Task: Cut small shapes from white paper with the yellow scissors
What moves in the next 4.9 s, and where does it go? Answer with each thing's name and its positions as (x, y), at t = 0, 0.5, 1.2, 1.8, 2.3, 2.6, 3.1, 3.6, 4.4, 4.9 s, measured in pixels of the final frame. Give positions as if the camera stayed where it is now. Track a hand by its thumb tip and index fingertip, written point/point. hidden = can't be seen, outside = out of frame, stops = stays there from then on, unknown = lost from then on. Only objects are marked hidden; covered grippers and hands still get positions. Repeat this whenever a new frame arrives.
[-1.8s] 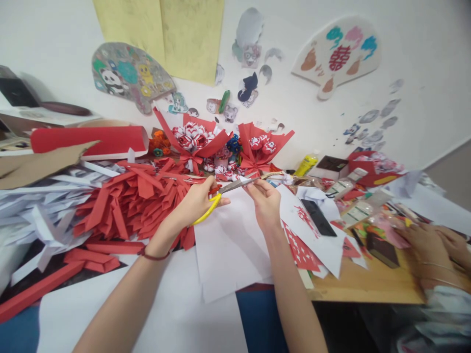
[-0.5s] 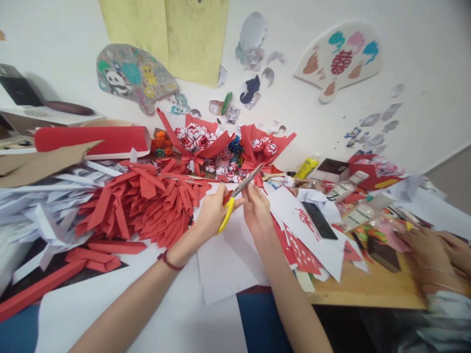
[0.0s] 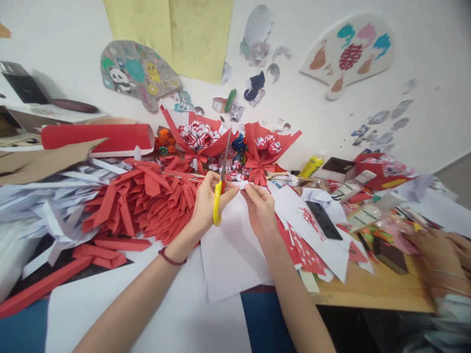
yellow-handled scissors: (222, 180) (223, 181) (236, 192) (238, 192) (239, 192) (239, 192) (228, 182) (232, 186) (237, 193) (237, 192)
small white paper piece: (241, 184) (246, 182) (258, 175) (258, 175) (257, 174) (256, 173) (248, 179) (249, 180) (258, 177) (256, 178)
left hand: (239, 188)/(224, 185) (237, 193)/(223, 184) (246, 200)/(232, 196) (245, 199)/(231, 197) (244, 199)/(231, 198) (245, 198)/(231, 200) (242, 190)/(228, 190) unknown
right hand: (247, 187)/(248, 185) (250, 185)/(251, 184) (261, 181)/(262, 180) (261, 181)/(262, 180) (258, 182)/(259, 183) (257, 182)/(258, 183) (250, 183)/(251, 183) (250, 184)/(250, 183) (260, 182)/(258, 181) (258, 183)/(256, 181)

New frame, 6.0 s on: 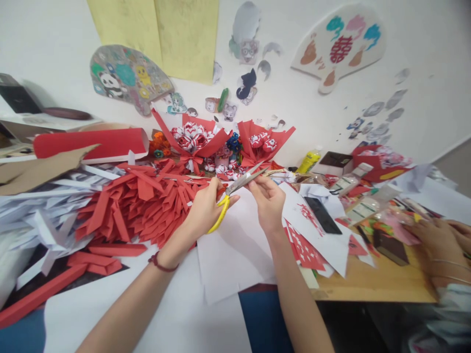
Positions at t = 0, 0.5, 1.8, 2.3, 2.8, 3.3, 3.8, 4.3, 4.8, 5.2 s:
yellow-handled scissors: (229, 190) (227, 190) (241, 202) (246, 210) (235, 197) (236, 197) (232, 195) (223, 186) (208, 176) (202, 172)
small white paper piece: (249, 176) (249, 179) (267, 214) (275, 206) (287, 226) hidden hidden hidden hidden hidden
white paper sheet: (233, 242) (233, 242) (233, 242) (233, 242) (233, 242) (233, 242) (233, 242) (238, 239) (229, 228) (230, 230)
left hand: (234, 197)/(222, 195) (231, 198)/(218, 193) (242, 205)/(231, 199) (246, 213)/(237, 205) (238, 202)/(225, 196) (238, 203)/(225, 197) (236, 201)/(221, 195) (224, 193)/(213, 192) (211, 182)/(203, 186) (206, 178)/(196, 185)
right hand: (251, 182)/(251, 181) (252, 185)/(251, 182) (263, 217)/(261, 212) (277, 215)/(270, 208) (294, 231)/(292, 236) (291, 230)/(285, 235) (292, 251)/(285, 243) (266, 249)/(259, 237) (248, 214)/(239, 206) (225, 211)/(225, 204)

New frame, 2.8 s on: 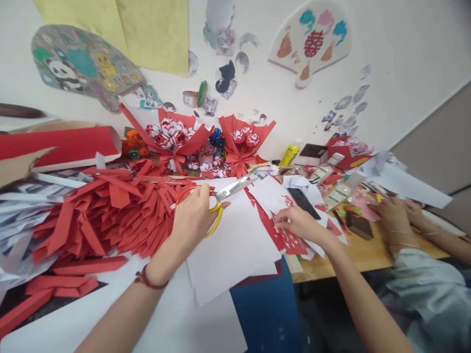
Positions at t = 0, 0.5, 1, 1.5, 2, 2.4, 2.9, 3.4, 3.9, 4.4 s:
yellow-handled scissors: (220, 196) (221, 196) (217, 194) (207, 185) (190, 177) (183, 172) (180, 173) (186, 176) (190, 178) (193, 179)
white paper sheet: (228, 238) (228, 238) (228, 238) (224, 239) (216, 228) stops
left hand: (224, 201)/(210, 196) (224, 202)/(210, 197) (222, 200)/(206, 195) (209, 192)/(197, 192) (194, 183)/(185, 187) (188, 179)/(178, 187) (185, 178)/(176, 186) (190, 181)/(181, 188) (194, 184)/(185, 189) (195, 185)/(186, 191)
right hand: (279, 223)/(278, 228) (277, 222)/(271, 227) (278, 242)/(271, 236) (254, 244)/(247, 233) (235, 211)/(226, 204) (212, 210)/(211, 203) (189, 227)/(193, 219) (206, 203)/(210, 202) stops

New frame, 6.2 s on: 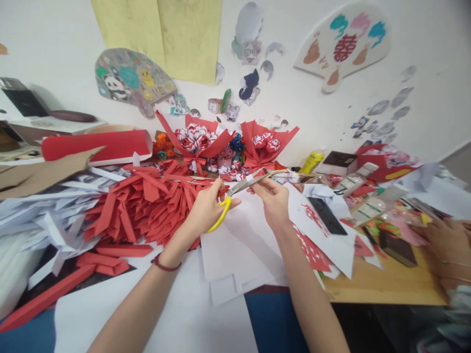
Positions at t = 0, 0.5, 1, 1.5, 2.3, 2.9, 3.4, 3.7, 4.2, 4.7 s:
yellow-handled scissors: (230, 192) (231, 193) (225, 186) (217, 180) (220, 183) (229, 192) stops
small white paper scrap: (249, 179) (251, 176) (240, 186) (231, 191) (239, 186) (253, 178) (252, 177) (252, 178) (253, 176) (255, 175)
left hand: (237, 200)/(223, 197) (239, 199)/(225, 197) (235, 191)/(224, 197) (234, 191)/(221, 189) (230, 192)/(218, 189) (235, 201)/(223, 196) (234, 201)/(221, 196) (234, 200)/(220, 196) (234, 200)/(220, 196) (240, 201)/(223, 198)
right hand: (252, 184)/(252, 181) (250, 183)/(251, 182) (245, 185)/(247, 185) (237, 197)/(231, 197) (243, 189)/(246, 189) (256, 184)/(258, 182) stops

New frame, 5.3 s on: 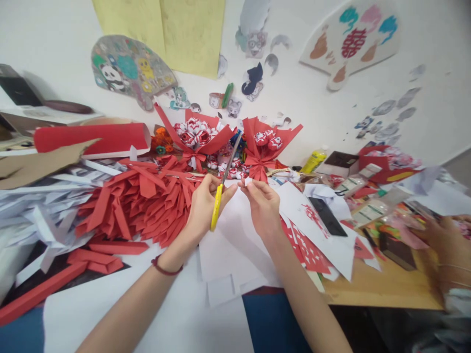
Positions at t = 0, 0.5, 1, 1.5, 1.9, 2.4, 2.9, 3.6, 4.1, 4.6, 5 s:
yellow-handled scissors: (223, 180) (216, 177) (234, 192) (235, 192) (235, 193) (235, 193) (235, 193) (235, 193) (235, 193) (224, 183) (215, 178)
small white paper scrap: (247, 181) (234, 187) (258, 177) (256, 178) (256, 178) (255, 178) (257, 179) (256, 179) (255, 179) (244, 184) (236, 187)
left hand: (235, 188)/(223, 190) (235, 187)/(218, 184) (246, 201)/(232, 192) (244, 200)/(230, 196) (245, 200)/(232, 196) (245, 200)/(231, 197) (243, 201)/(229, 196) (244, 201)/(228, 198) (243, 200)/(228, 199) (238, 190)/(224, 190) (235, 188)/(218, 185)
right hand: (249, 184)/(250, 184) (236, 191)/(238, 191) (260, 182)/(259, 180) (257, 183)/(256, 185) (258, 183)/(257, 184) (255, 184)/(253, 186) (260, 181)/(261, 179) (259, 182)/(258, 180) (257, 182)/(256, 181) (249, 185)/(249, 185) (239, 191)/(239, 191)

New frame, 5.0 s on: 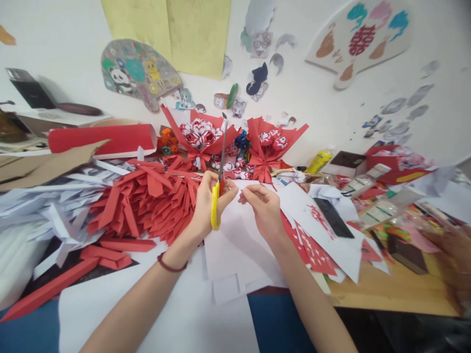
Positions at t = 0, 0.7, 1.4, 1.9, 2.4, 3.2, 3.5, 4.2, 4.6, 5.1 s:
yellow-handled scissors: (220, 177) (222, 177) (235, 191) (236, 190) (236, 192) (241, 194) (242, 193) (243, 196) (232, 184) (223, 180)
small white paper scrap: (241, 187) (243, 188) (259, 179) (258, 180) (259, 180) (262, 175) (259, 180) (267, 177) (257, 185) (245, 188)
left hand: (240, 188)/(223, 185) (240, 191)/(226, 185) (240, 202)/(228, 193) (242, 202)/(228, 194) (242, 202)/(228, 194) (251, 202)/(233, 200) (251, 200)/(234, 202) (252, 201)/(235, 204) (249, 194)/(231, 191) (245, 191)/(226, 187)
right hand: (244, 191)/(244, 191) (245, 194)/(245, 195) (260, 185)/(259, 183) (260, 186)/(259, 184) (260, 186)/(258, 183) (262, 183)/(261, 185) (261, 183)/(259, 185) (265, 180)/(264, 180) (260, 184)/(257, 185) (250, 189)/(247, 190)

